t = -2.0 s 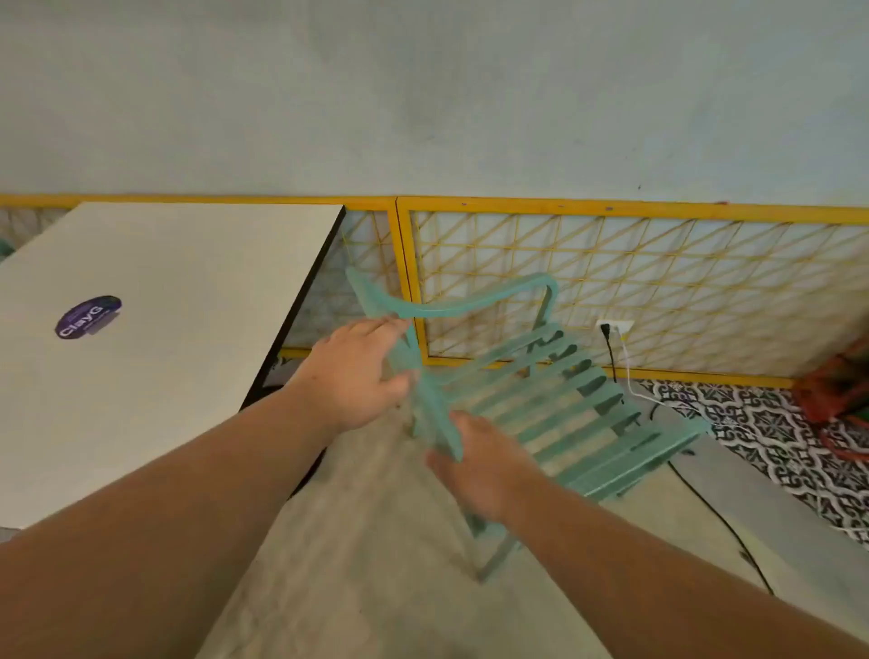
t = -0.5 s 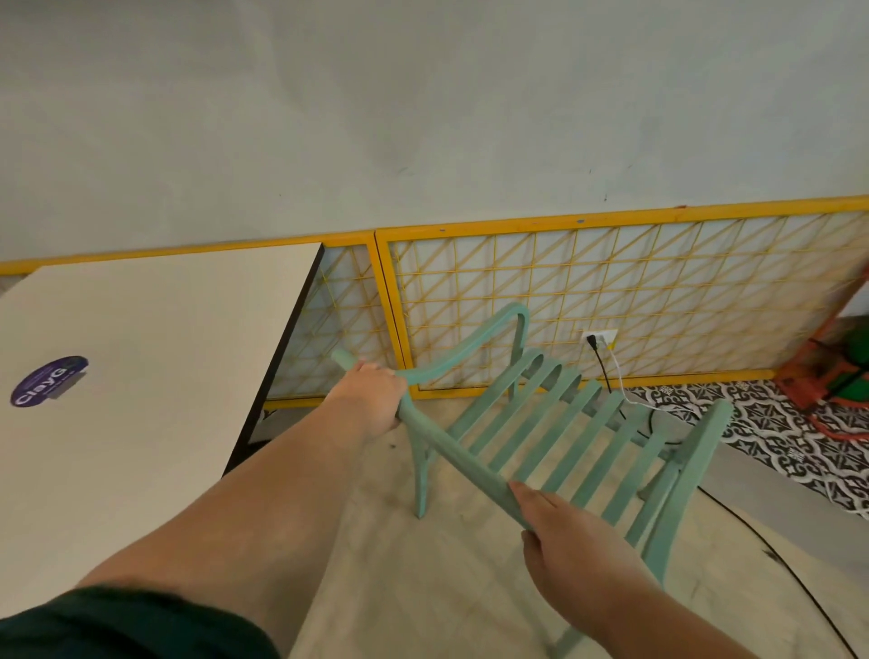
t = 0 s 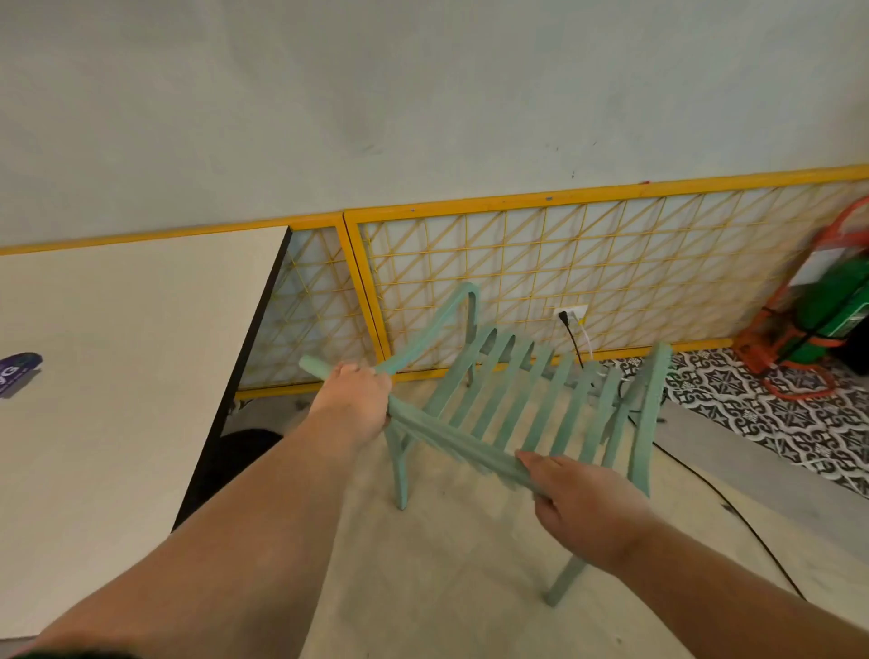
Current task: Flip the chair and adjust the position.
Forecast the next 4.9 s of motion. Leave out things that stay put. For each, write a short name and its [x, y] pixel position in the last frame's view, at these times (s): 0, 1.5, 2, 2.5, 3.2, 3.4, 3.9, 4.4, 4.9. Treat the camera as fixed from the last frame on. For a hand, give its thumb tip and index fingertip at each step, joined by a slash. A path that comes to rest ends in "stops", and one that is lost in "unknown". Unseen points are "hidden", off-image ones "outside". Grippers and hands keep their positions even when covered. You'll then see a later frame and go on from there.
mint green slatted armchair: [509, 414] [507, 405] [498, 396] [497, 389] [487, 384] [496, 392] [516, 397] [516, 399] [534, 418]
left hand: [383, 406]/[379, 393] [467, 455]/[395, 445] [498, 453]/[421, 450] [522, 451]/[445, 466] [484, 456]/[447, 450] [484, 463]/[458, 454] [499, 430]/[481, 436] [465, 462]/[467, 467] [514, 507]/[516, 519]
right hand: [533, 483]/[509, 441] [584, 429]/[594, 471] [604, 405]/[621, 442] [607, 388]/[615, 417] [491, 406]/[520, 443] [515, 412]/[544, 443] [568, 408]/[594, 434] [569, 404]/[592, 430] [614, 422]/[638, 441]

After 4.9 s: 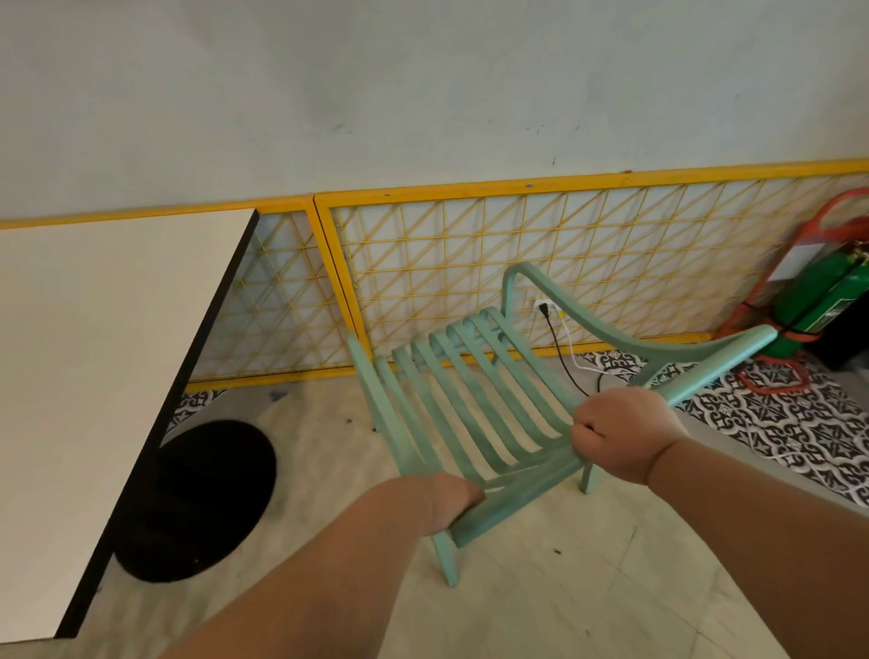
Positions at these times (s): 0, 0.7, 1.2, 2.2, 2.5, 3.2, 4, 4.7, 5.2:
mint green slatted armchair: [496, 414] [525, 432] [535, 416] [585, 401] [582, 399] [557, 406] [527, 395] [521, 405] [523, 406]
left hand: [472, 507]/[474, 519] [573, 539]/[571, 489] [584, 520]/[600, 496] [756, 477]/[729, 452] [540, 434]/[519, 378] [510, 449]/[470, 442] [500, 474]/[456, 476] [472, 480]/[435, 482] [482, 480]/[445, 490]
right hand: [575, 420]/[600, 440] [605, 453]/[647, 420] [624, 455]/[677, 417] [728, 397]/[756, 354] [726, 399]/[748, 363] [716, 396]/[734, 359] [685, 371]/[686, 332] [608, 500]/[609, 508] [620, 501]/[616, 506]

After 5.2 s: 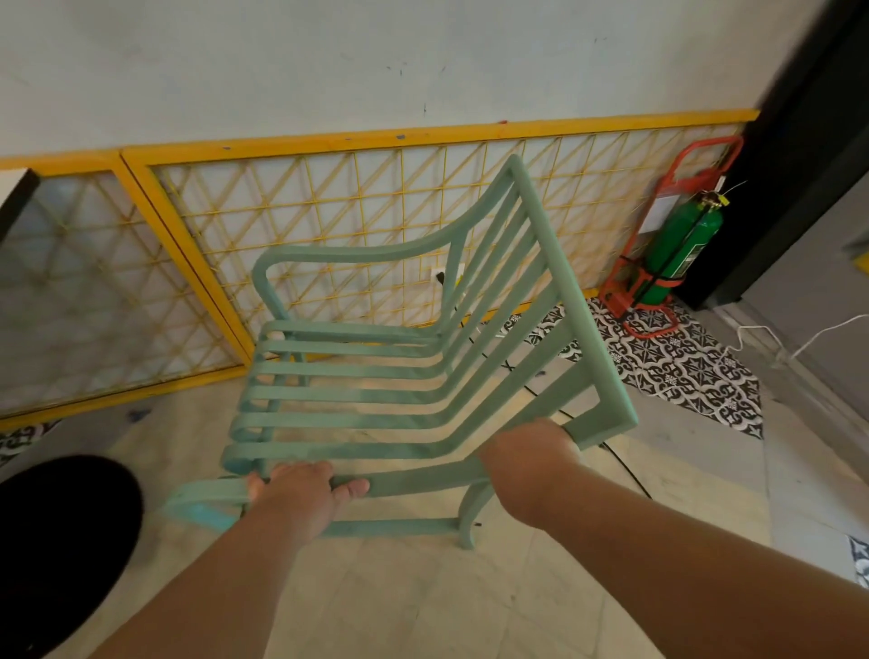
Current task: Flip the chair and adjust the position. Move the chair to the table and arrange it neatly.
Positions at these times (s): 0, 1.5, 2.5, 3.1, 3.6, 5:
mint green slatted armchair: [407, 380] [360, 398] [376, 337] stops
left hand: [365, 476]/[325, 495] [325, 499]/[308, 507] [183, 467]/[133, 375] outside unknown
right hand: [514, 470]/[511, 476] [553, 337]/[556, 274] [373, 423]/[427, 323] outside/[175, 509] unknown

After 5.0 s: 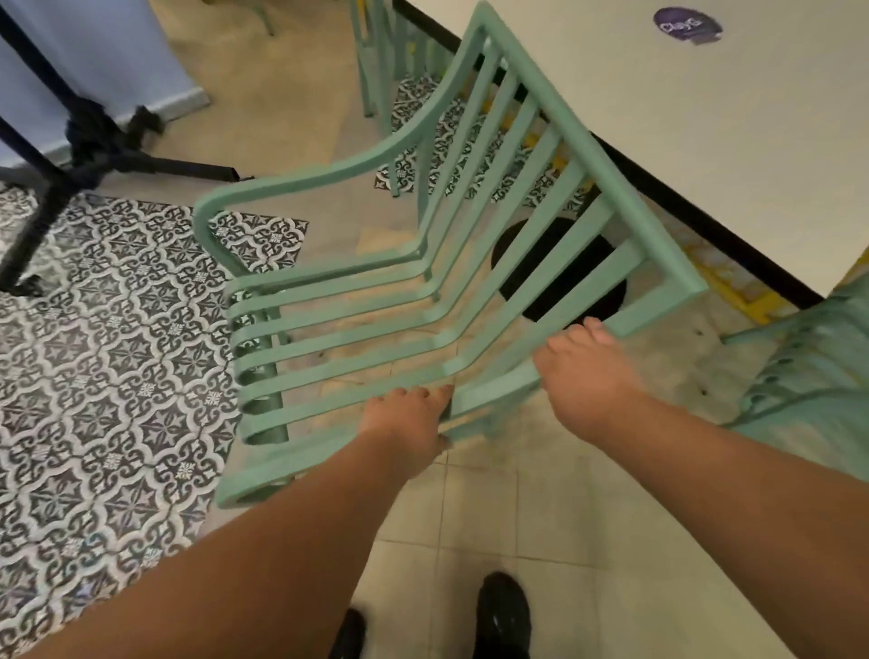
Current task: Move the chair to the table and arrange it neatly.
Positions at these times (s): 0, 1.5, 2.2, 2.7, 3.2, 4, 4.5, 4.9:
mint green slatted armchair: [414, 306] [350, 280] [378, 298] [385, 365] [352, 269] [363, 350] [331, 375] [318, 412]
left hand: [442, 434]/[444, 383] [352, 391]/[352, 333] [378, 328]/[371, 276] [454, 257]/[440, 206] [515, 248]/[510, 177] [514, 369]/[540, 273] [441, 446]/[449, 345] [350, 536]/[349, 509]
right hand: [554, 370]/[538, 359] [347, 360]/[344, 345] [527, 307]/[507, 315] [481, 352]/[521, 323] [618, 324]/[640, 277] [583, 264]/[581, 228] [533, 307]/[569, 334] [522, 301]/[565, 332]

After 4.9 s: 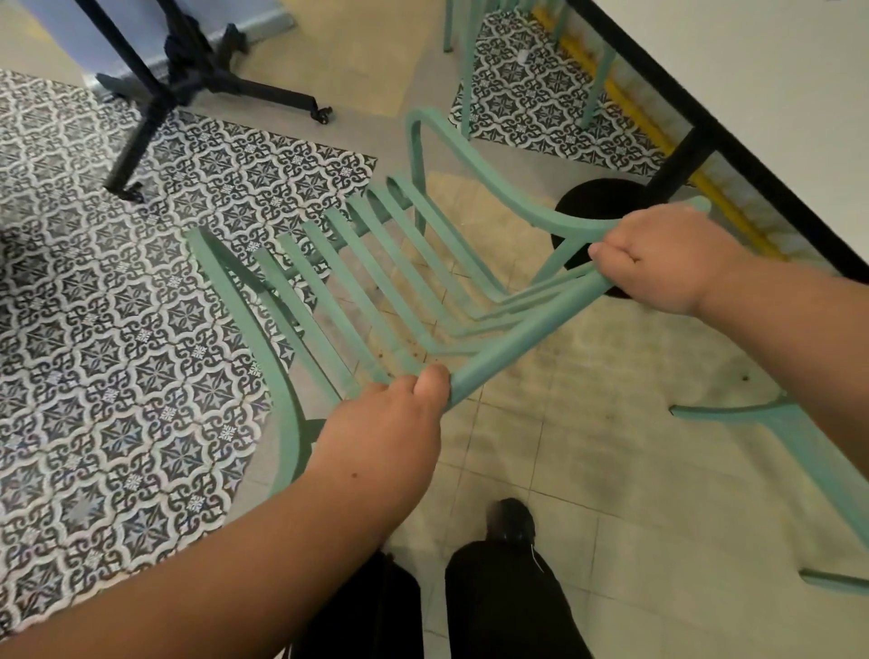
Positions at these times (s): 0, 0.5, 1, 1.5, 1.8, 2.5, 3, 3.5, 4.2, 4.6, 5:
mint green slatted armchair: [407, 312] [416, 283] [425, 275] [440, 268] [441, 265] [445, 278] [449, 288] [448, 288] [455, 297] [464, 292] [470, 291]
left hand: [427, 403]/[432, 381] [393, 375]/[414, 357] [381, 352]/[395, 333] [387, 343]/[396, 307] [389, 292]/[353, 227] [353, 286]/[306, 311] [329, 264]/[292, 284] [374, 327]/[311, 317] [337, 303]/[293, 279] [329, 293]/[324, 260] [326, 212]/[295, 241]
right hand: [592, 244]/[625, 276] [605, 258]/[640, 298] [603, 280]/[629, 327] [607, 257]/[617, 259] [595, 285]/[607, 256] [540, 400]/[590, 407] [493, 417]/[539, 427] [469, 385]/[500, 409] [413, 377]/[446, 422] [404, 369]/[428, 373] [427, 373]/[439, 421]

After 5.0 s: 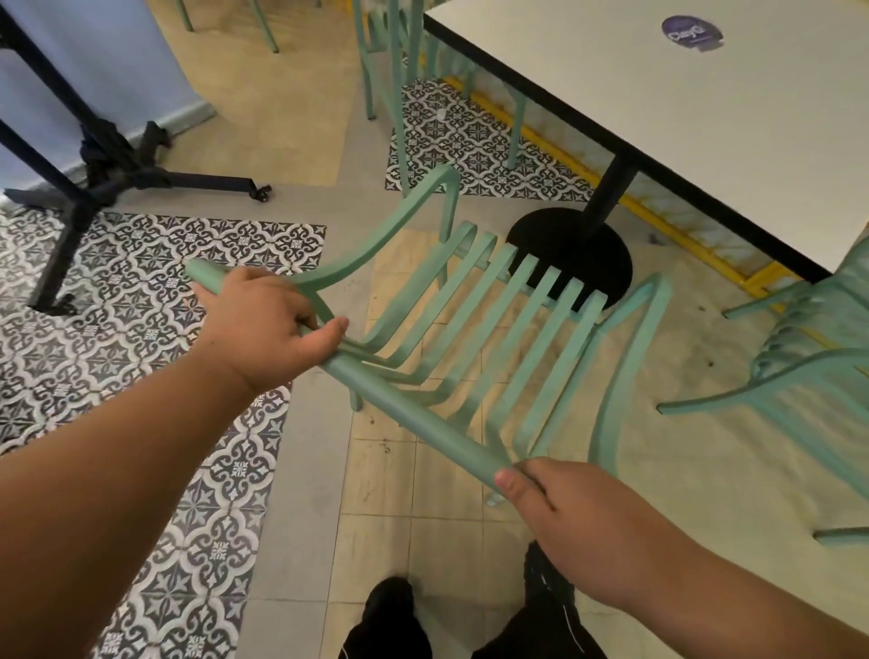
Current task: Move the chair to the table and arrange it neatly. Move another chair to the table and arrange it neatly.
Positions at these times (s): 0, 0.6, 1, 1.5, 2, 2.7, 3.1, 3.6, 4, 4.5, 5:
mint green slatted armchair: [468, 347] [495, 326] [490, 328] [508, 329] stops
mint green slatted armchair: [414, 54] [414, 54] [414, 54] [414, 54] [414, 54] [414, 54] [414, 54] [414, 54] [414, 54] [414, 54] outside
left hand: [343, 314]/[308, 346] [362, 264]/[355, 267] [359, 264]/[308, 227] [275, 268]/[215, 231] [13, 226]/outside [42, 115]/[19, 52] outside outside outside outside outside
right hand: [502, 465]/[512, 506] [506, 406]/[525, 456] [495, 403]/[492, 348] [412, 375]/[415, 300] [159, 222]/[195, 154] [197, 108]/[256, 87] [224, 28]/[277, 12] outside outside outside outside

